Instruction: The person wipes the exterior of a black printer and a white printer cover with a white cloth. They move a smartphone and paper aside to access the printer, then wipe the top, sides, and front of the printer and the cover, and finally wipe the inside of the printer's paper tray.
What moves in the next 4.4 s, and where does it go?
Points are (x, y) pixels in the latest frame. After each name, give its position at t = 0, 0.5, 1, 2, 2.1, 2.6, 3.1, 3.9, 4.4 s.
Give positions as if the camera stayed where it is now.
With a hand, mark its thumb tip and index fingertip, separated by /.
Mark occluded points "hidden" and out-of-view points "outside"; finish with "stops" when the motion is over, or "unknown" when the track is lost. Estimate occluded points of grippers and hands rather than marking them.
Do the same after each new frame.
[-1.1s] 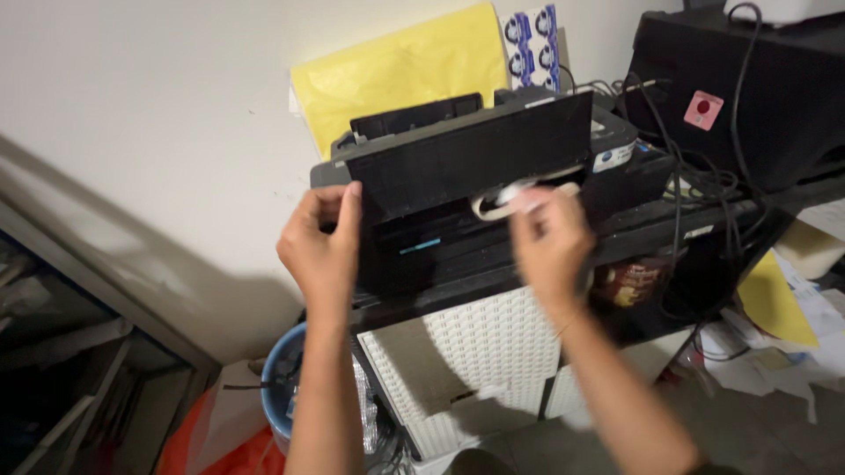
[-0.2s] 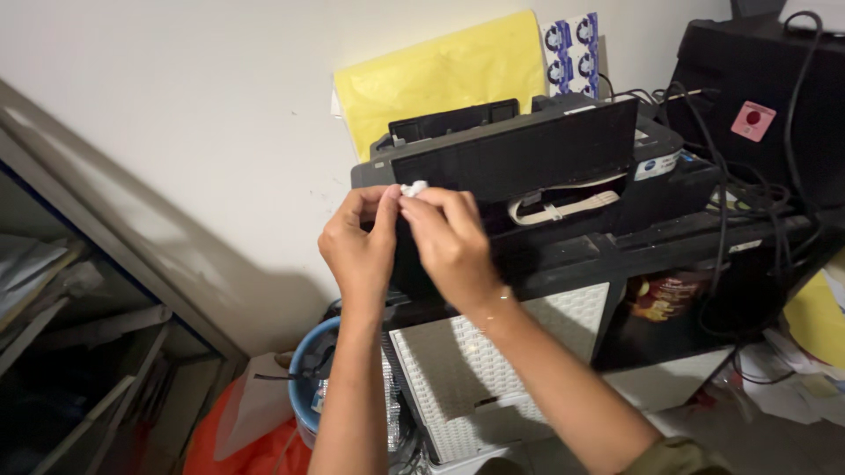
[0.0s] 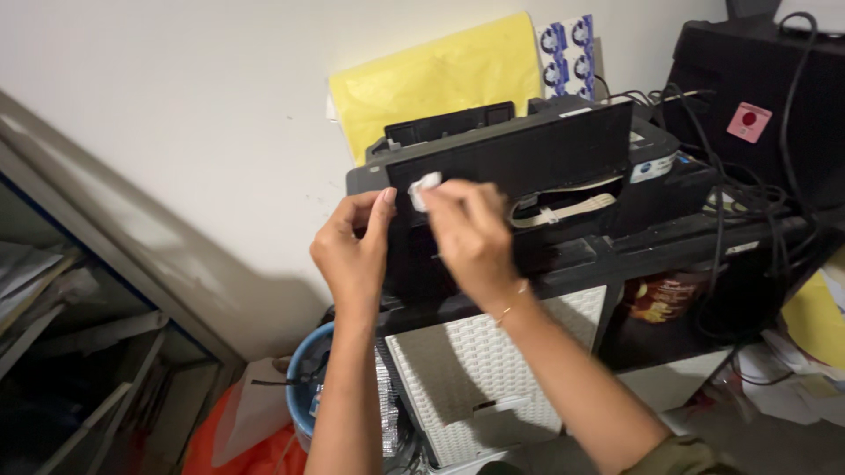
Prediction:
small white cloth: (424, 190) (566, 151) (495, 179) (628, 205) (617, 202) (605, 201) (587, 221) (465, 260) (430, 273)
right hand: (433, 206)/(425, 190) (572, 164)/(579, 159) (499, 203)/(499, 188) (628, 218)/(633, 211) (615, 220)/(621, 208) (598, 216)/(603, 213) (584, 233)/(589, 230) (461, 271)/(465, 268) (436, 295)/(432, 287)

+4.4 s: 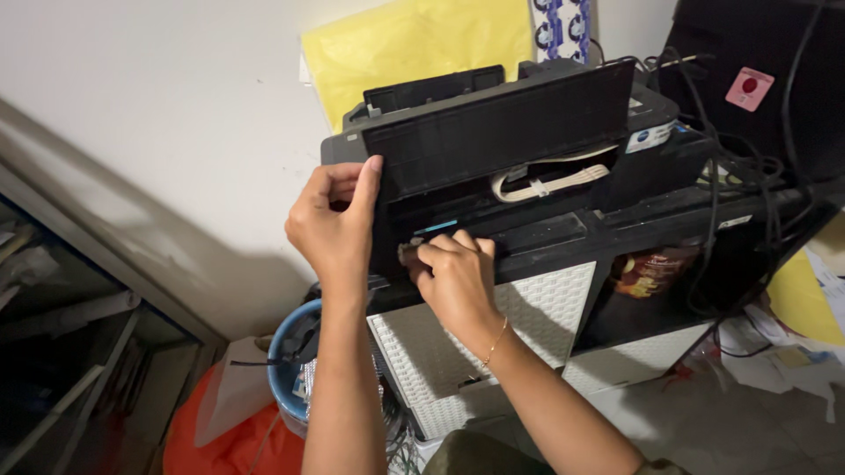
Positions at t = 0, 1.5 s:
small white cloth: (415, 244) (715, 77)
left hand: (373, 159)/(360, 172) (653, 178)/(669, 126)
right hand: (420, 267)/(416, 259) (725, 96)/(729, 80)

